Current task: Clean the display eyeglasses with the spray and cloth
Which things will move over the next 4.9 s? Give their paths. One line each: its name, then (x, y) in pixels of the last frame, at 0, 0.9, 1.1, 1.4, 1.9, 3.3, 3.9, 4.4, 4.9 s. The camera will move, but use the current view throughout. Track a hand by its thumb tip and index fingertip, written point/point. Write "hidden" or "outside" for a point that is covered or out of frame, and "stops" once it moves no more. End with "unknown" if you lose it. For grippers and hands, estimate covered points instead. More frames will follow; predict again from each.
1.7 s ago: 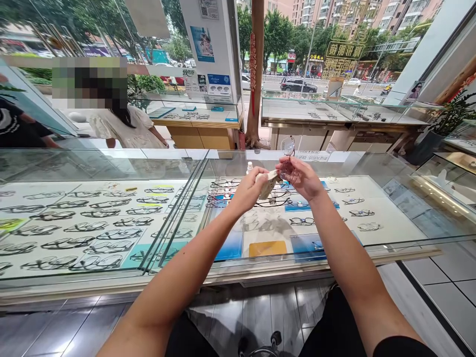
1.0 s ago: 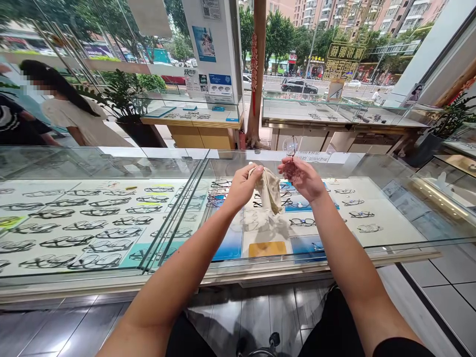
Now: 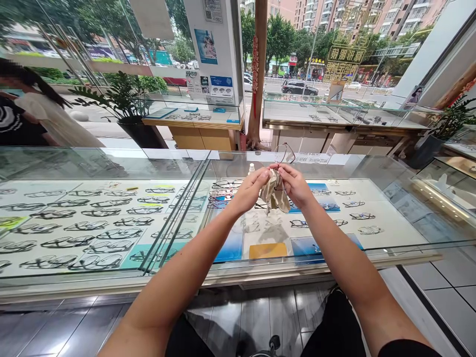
left hand: (273, 171)/(268, 184) (282, 181)/(273, 181) (284, 184)/(277, 187) (285, 187)/(280, 183) (283, 186)/(278, 187) (276, 175)/(276, 178) (280, 178)/(277, 178) (283, 181)/(279, 181) (282, 183)/(282, 183)
right hand: (278, 168)/(270, 167) (277, 171)/(271, 169) (277, 171)/(270, 169) (278, 170)/(272, 168) (278, 169)/(272, 168) (274, 172)/(262, 172) (275, 171)/(263, 172) (276, 170)/(263, 170) (279, 168)/(267, 170)

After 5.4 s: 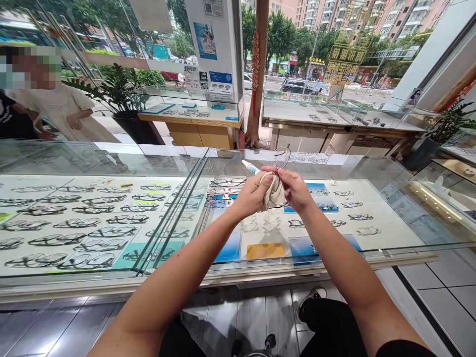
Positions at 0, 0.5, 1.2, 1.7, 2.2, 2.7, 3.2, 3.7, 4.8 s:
beige cleaning cloth: (274, 192) (269, 188) (268, 190) (260, 181) (261, 183) (263, 186) (263, 183) (265, 185) (265, 188)
thin red-framed eyeglasses: (279, 169) (276, 169) (276, 169) (274, 170) (269, 171) stops
left hand: (276, 175)/(277, 187) (283, 178)/(276, 185) (276, 173)/(274, 187) (256, 157)/(264, 169) (268, 167)/(271, 175) (275, 178)/(269, 175) (274, 177)/(268, 169) (270, 172)/(267, 175) (267, 166)/(267, 175)
right hand: (277, 169)/(263, 171) (276, 170)/(264, 175) (276, 171)/(264, 174) (279, 171)/(268, 175) (270, 178)/(263, 184) (268, 182)/(265, 190) (270, 178)/(265, 187) (272, 176)/(267, 190) (272, 177)/(268, 189)

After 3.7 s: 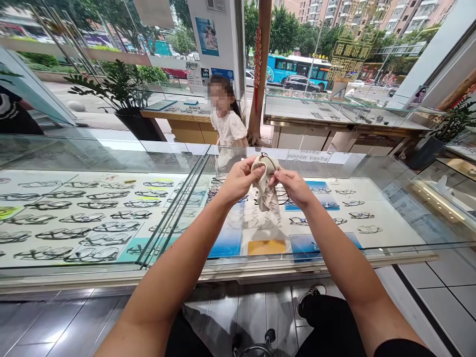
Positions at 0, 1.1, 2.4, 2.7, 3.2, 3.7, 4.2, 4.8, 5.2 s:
beige cleaning cloth: (266, 181) (266, 184) (261, 178) (269, 200) (276, 234) stops
thin red-framed eyeglasses: (269, 167) (269, 167) (278, 167) (291, 165) (290, 168) (280, 173) (270, 158) (269, 147) (281, 49)
left hand: (271, 168)/(268, 172) (268, 163)/(268, 172) (257, 152)/(259, 167) (282, 176)/(278, 186) (277, 177)/(270, 161) (283, 183)/(274, 162) (267, 164)/(249, 149) (261, 155)/(244, 137) (265, 87)/(235, 39)
right hand: (274, 173)/(268, 186) (273, 173)/(269, 185) (281, 168)/(273, 178) (295, 157)/(287, 167) (291, 161)/(286, 176) (284, 172)/(281, 187) (287, 166)/(291, 155) (286, 157)/(289, 140) (314, 77)/(320, 43)

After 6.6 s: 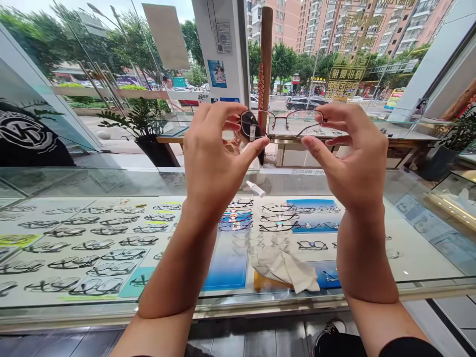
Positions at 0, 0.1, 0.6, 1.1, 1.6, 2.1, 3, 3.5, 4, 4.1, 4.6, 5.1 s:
thin red-framed eyeglasses: (281, 122) (281, 122) (279, 124) (279, 123) (281, 124) (285, 113) (267, 184) (263, 187) (263, 189) (263, 189) (263, 189) (265, 201)
left hand: (275, 141)/(249, 113) (276, 141)/(250, 110) (274, 139)/(252, 113) (281, 141)/(250, 112) (273, 139)/(251, 113) (271, 130)/(247, 98) (256, 189)/(244, 176) (256, 191)/(245, 177) (258, 192)/(247, 178) (259, 192)/(247, 178) (258, 192)/(245, 178) (266, 203)/(262, 188)
right hand: (304, 138)/(310, 109) (305, 138)/(310, 109) (304, 143)/(303, 116) (305, 140)/(306, 115) (307, 139)/(308, 116) (332, 120)/(317, 110) (290, 179)/(290, 177) (286, 183)/(287, 180) (287, 184)/(288, 178) (287, 184)/(288, 179) (284, 185)/(284, 182) (274, 196)/(274, 198)

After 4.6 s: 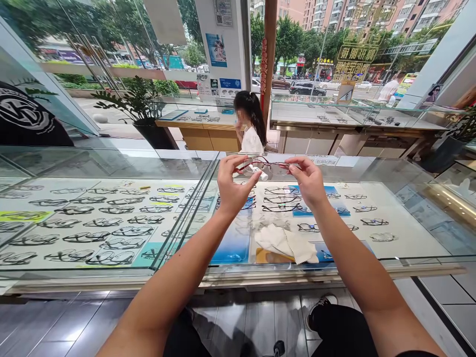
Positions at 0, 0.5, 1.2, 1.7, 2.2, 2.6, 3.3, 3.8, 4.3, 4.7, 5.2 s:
thin red-framed eyeglasses: (267, 167) (269, 178) (269, 176) (264, 176) (292, 206) (291, 220) (284, 218) (284, 218) (284, 218) (284, 218) (283, 206)
thin black-framed eyeglasses: (281, 208) (281, 208) (281, 208) (281, 208) hidden hidden (288, 206) (272, 176) (270, 174) (262, 169) (260, 167)
left hand: (261, 172)/(248, 158) (269, 183)/(264, 168) (272, 180)/(263, 171) (271, 175)/(265, 180) (285, 206)/(284, 209) (286, 216)/(284, 218) (285, 203)/(283, 206) (272, 175)/(268, 179) (272, 175)/(267, 176) (266, 171)/(259, 173) (265, 169)/(258, 171)
right hand: (287, 165)/(287, 163) (277, 175)/(277, 179) (276, 178)/(277, 181) (269, 180)/(266, 182) (306, 151)/(312, 169) (301, 155)/(314, 172) (298, 158)/(313, 173) (298, 156)/(304, 172) (269, 179)/(276, 183) (276, 199)/(283, 198) (287, 205)/(287, 208)

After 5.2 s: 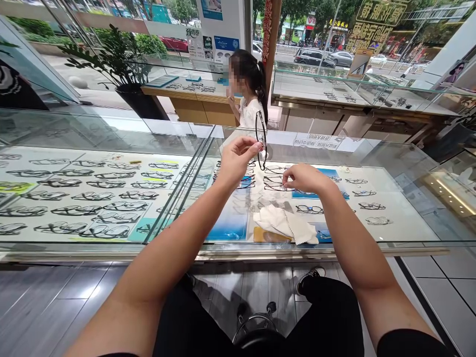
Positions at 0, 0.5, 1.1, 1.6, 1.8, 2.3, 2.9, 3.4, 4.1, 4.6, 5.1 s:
thin black-framed eyeglasses: (261, 141) (261, 141) (266, 146) (273, 151) (273, 151) (271, 145) (276, 148) (262, 146) (278, 149) (315, 130) (315, 131)
left hand: (267, 143)/(257, 147) (265, 143)/(256, 146) (270, 149)/(263, 152) (276, 156)/(269, 156) (275, 155)/(268, 156) (270, 147)/(262, 151) (278, 155)/(269, 158) (267, 145)/(260, 149) (274, 148)/(270, 150) (267, 148)/(254, 138) unknown
right hand: (286, 187)/(286, 189) (286, 180)/(285, 183) (279, 170)/(283, 173) (274, 157)/(279, 160) (272, 160)/(277, 164) (298, 140)/(296, 141) (279, 152)/(300, 126) (290, 160)/(289, 132) (273, 157)/(271, 155) (295, 143)/(290, 145) (297, 143)/(291, 145)

